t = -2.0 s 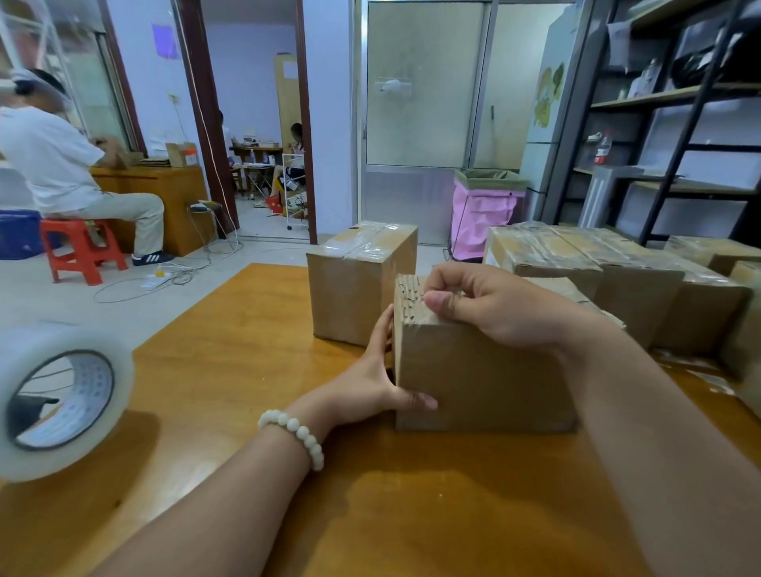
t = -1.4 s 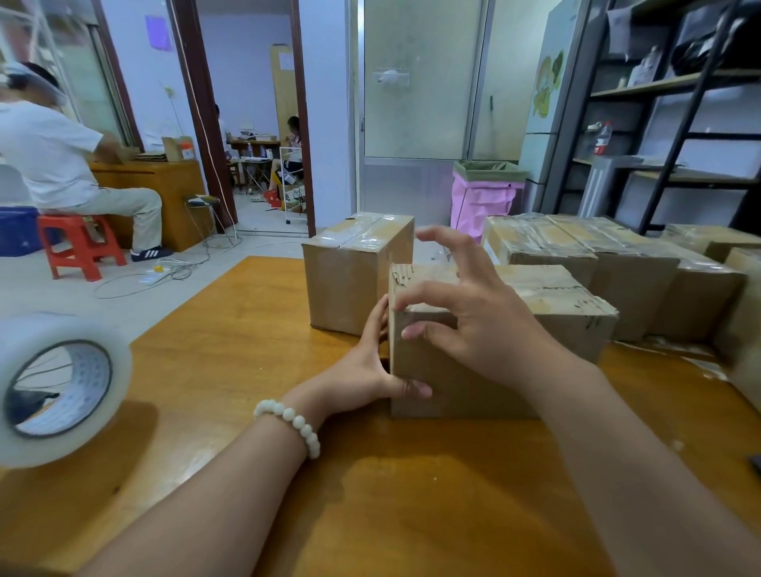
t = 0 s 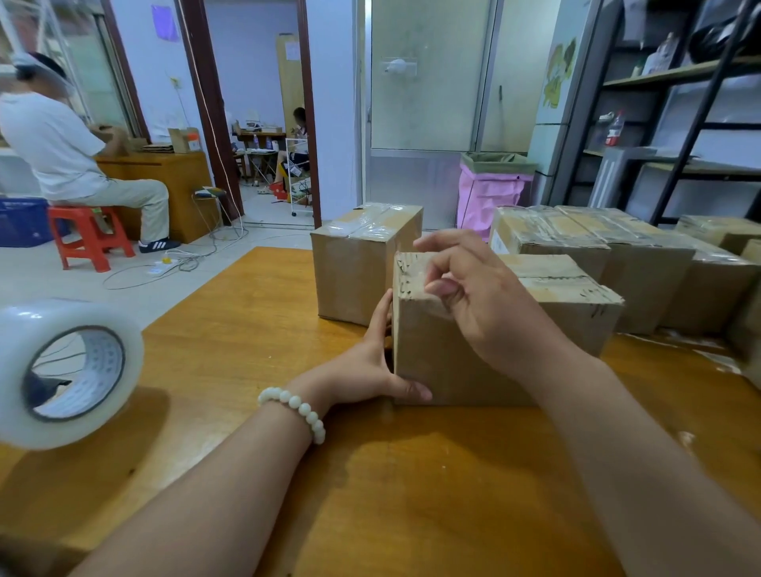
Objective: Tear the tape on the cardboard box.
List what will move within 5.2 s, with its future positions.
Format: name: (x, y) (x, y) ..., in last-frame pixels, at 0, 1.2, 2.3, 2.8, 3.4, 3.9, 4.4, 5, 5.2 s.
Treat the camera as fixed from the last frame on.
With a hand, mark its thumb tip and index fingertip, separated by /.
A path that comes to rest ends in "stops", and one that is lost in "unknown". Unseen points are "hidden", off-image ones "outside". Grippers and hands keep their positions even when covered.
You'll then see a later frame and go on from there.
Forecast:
brown cardboard box: (497, 332) (495, 331) (505, 330) (499, 327) (501, 326) (486, 317) (465, 316) (428, 320) (422, 317)
strip of clear tape: (433, 276) (446, 267) (450, 277) (467, 271) (448, 277) (482, 267) (435, 271) (440, 263) (439, 275)
left hand: (431, 396)/(393, 286) (435, 398)/(391, 284) (436, 398)/(393, 280) (435, 399)/(392, 278) (431, 395)/(388, 274) (437, 367)/(370, 243) (422, 349)/(383, 244) (358, 296)/(345, 235) (352, 298)/(341, 235)
right hand: (431, 274)/(425, 285) (423, 271)/(447, 255) (431, 274)/(457, 276) (468, 263)/(472, 266) (417, 279)/(457, 266) (471, 268)/(478, 254) (425, 272)/(459, 272) (432, 256)/(446, 248) (418, 279)/(441, 285)

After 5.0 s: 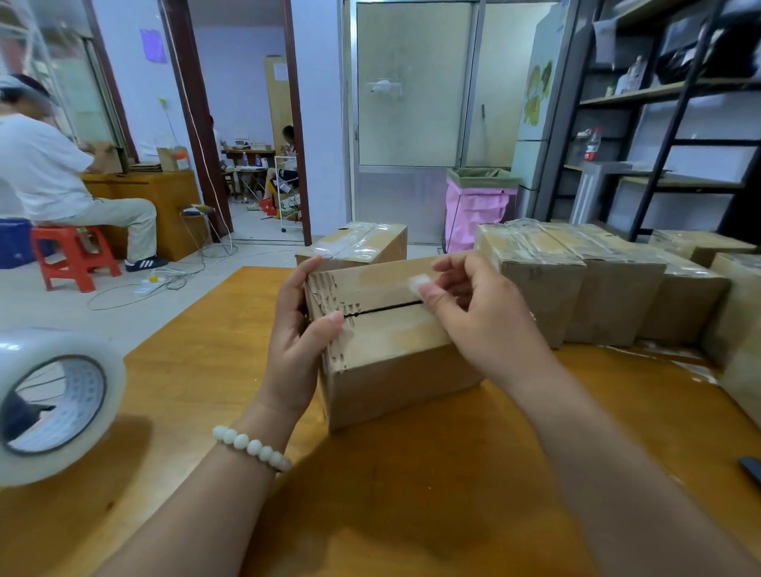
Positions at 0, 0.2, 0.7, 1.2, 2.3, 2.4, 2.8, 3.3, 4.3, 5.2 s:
brown cardboard box: (410, 341) (404, 338) (382, 332) (377, 327) (384, 326) (388, 327) (383, 327) (383, 326) (394, 331) (399, 333)
strip of clear tape: (421, 284) (420, 296) (431, 306) (450, 275) (502, 268) (485, 269) (477, 272) (457, 281) (511, 319) (549, 362)
left hand: (341, 320)/(328, 260) (335, 322)/(323, 260) (318, 317)/(321, 285) (314, 316)/(314, 283) (306, 312)/(315, 280) (310, 313)/(319, 281) (311, 310)/(319, 281) (309, 311)/(318, 282) (314, 315)/(323, 284) (317, 318)/(328, 286)
right hand: (412, 278)/(425, 270) (399, 301)/(422, 307) (400, 305)/(430, 305) (439, 289)/(461, 295) (502, 273)/(515, 292) (478, 271)/(489, 284) (455, 278)/(462, 257) (444, 289)/(465, 253) (493, 314)/(486, 324) (552, 364)/(565, 361)

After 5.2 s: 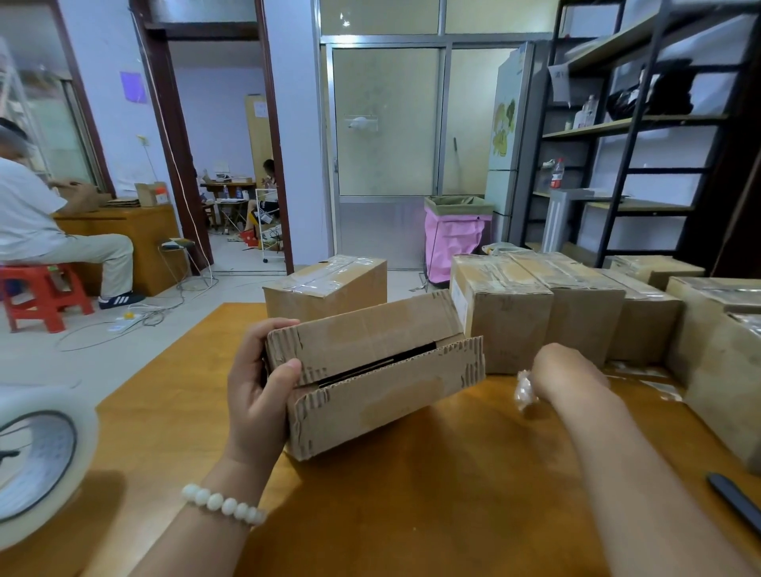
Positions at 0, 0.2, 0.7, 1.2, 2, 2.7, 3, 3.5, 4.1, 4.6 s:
brown cardboard box: (377, 372) (377, 372) (393, 384) (389, 405) (387, 380) (372, 377) (373, 377) (372, 375) (385, 379) (383, 382)
strip of clear tape: (524, 390) (515, 406) stops
strip of clear tape: hidden hidden hidden hidden (369, 320) (367, 326) (372, 324) (371, 322) (386, 326) (389, 329)
left hand: (296, 361)/(306, 329) (297, 363)/(306, 332) (335, 371)/(343, 334) (303, 340)/(348, 345) (339, 356)/(346, 335) (375, 429)/(338, 317) (386, 429)/(337, 327) (378, 423)/(336, 324) (389, 434)/(349, 335) (379, 393)/(345, 312)
right hand: (530, 390)/(541, 387) (526, 383)/(542, 381) (459, 295)/(463, 304) (448, 326)/(470, 315) (432, 364)/(438, 342) (372, 415)/(369, 346) (370, 378)/(374, 351) (356, 393)/(367, 339) (406, 315)/(394, 321) (389, 338)/(378, 322)

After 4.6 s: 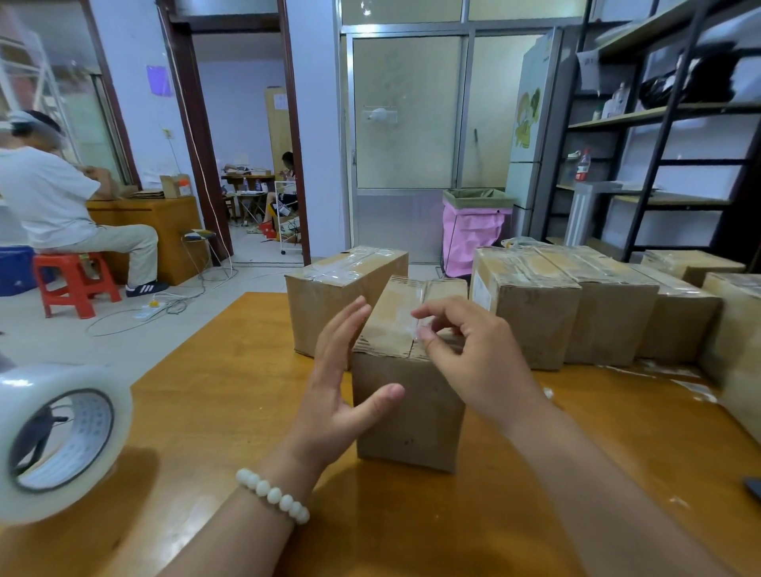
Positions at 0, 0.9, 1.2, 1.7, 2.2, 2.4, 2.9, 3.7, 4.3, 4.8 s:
strip of clear tape: (415, 319) (397, 317) (395, 323) (412, 326) (408, 324) (410, 318) (403, 337) (405, 334) (405, 338) (408, 325)
left hand: (405, 382)/(372, 301) (376, 351)/(388, 324) (376, 354)/(383, 316) (381, 356)/(385, 345) (367, 351)/(372, 331) (368, 353)/(376, 328) (367, 348)/(378, 332) (365, 348)/(379, 324) stops
right hand: (415, 328)/(404, 311) (405, 318)/(387, 333) (387, 345)/(392, 331) (421, 318)/(422, 331) (416, 321)/(393, 341) (438, 301)/(393, 331) (383, 352)/(399, 349) (388, 349)/(395, 338) (398, 335)/(405, 330) (397, 322)/(413, 325)

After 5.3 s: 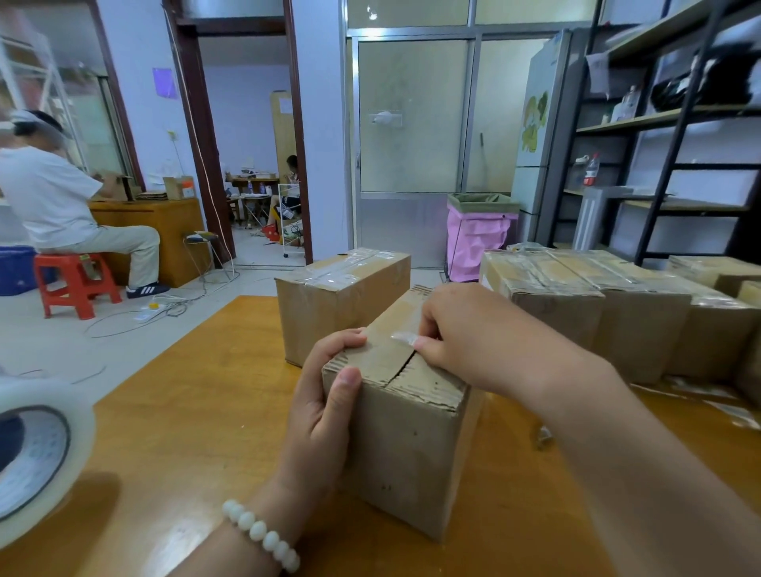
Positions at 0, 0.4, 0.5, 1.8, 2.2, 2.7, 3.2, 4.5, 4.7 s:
brown cardboard box: (407, 404) (421, 416) (424, 417) (441, 423) (444, 417) (442, 415) (438, 414) (432, 404) (427, 401)
strip of clear tape: (405, 338) (392, 334) (394, 333) (429, 323) (447, 332) (455, 323) (452, 328) (508, 300) (498, 310)
left hand: (352, 364)/(372, 341) (315, 339)/(333, 337) (318, 345)/(336, 345) (379, 399)/(375, 363) (375, 386)/(375, 363) (370, 378)/(370, 360) (356, 384)/(369, 360) (331, 373)/(362, 356) (319, 365)/(360, 352)
right hand: (408, 329)/(428, 338) (384, 327)/(409, 338) (382, 327)/(415, 341) (430, 317)/(457, 331) (438, 318)/(461, 333) (459, 324)/(479, 339) (454, 328)/(479, 339) (519, 306)/(519, 321) (501, 309)/(512, 324)

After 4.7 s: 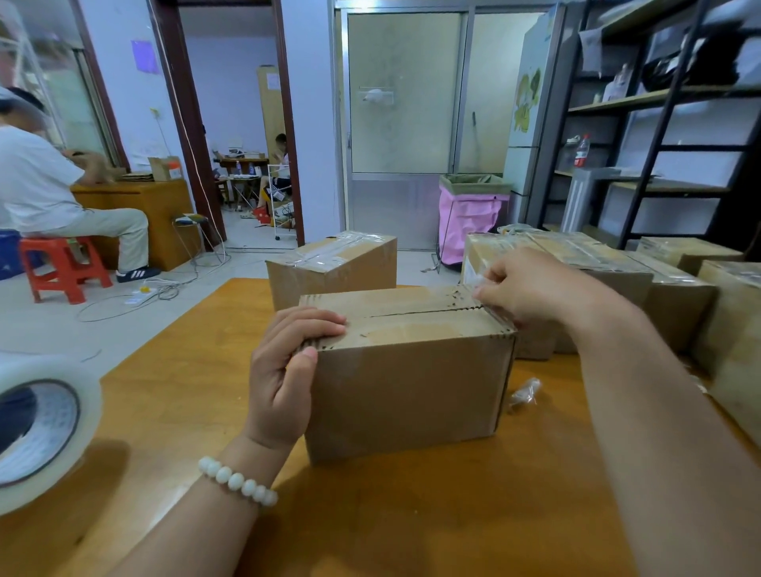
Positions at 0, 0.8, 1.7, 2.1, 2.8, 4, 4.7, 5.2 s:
brown cardboard box: (405, 370) (405, 367) (406, 369) (404, 366) (402, 365) (394, 363) (397, 359) (414, 349)
strip of clear tape: (473, 289) (471, 291) (483, 287) (476, 283) (490, 300) (534, 384) (529, 392) (529, 392)
left hand: (308, 339)/(345, 327) (311, 336)/(344, 324) (310, 336)/(343, 325) (306, 336)/(338, 324) (310, 335)/(341, 326) (305, 334)/(335, 324) (328, 341)/(345, 312) (344, 336)/(329, 288)
right hand: (476, 287)/(487, 302) (495, 273)/(491, 273) (484, 280)/(490, 297) (469, 291)/(474, 299) (490, 307)/(503, 321) (508, 374)/(522, 370) (499, 357)/(521, 366) (480, 299)/(488, 310)

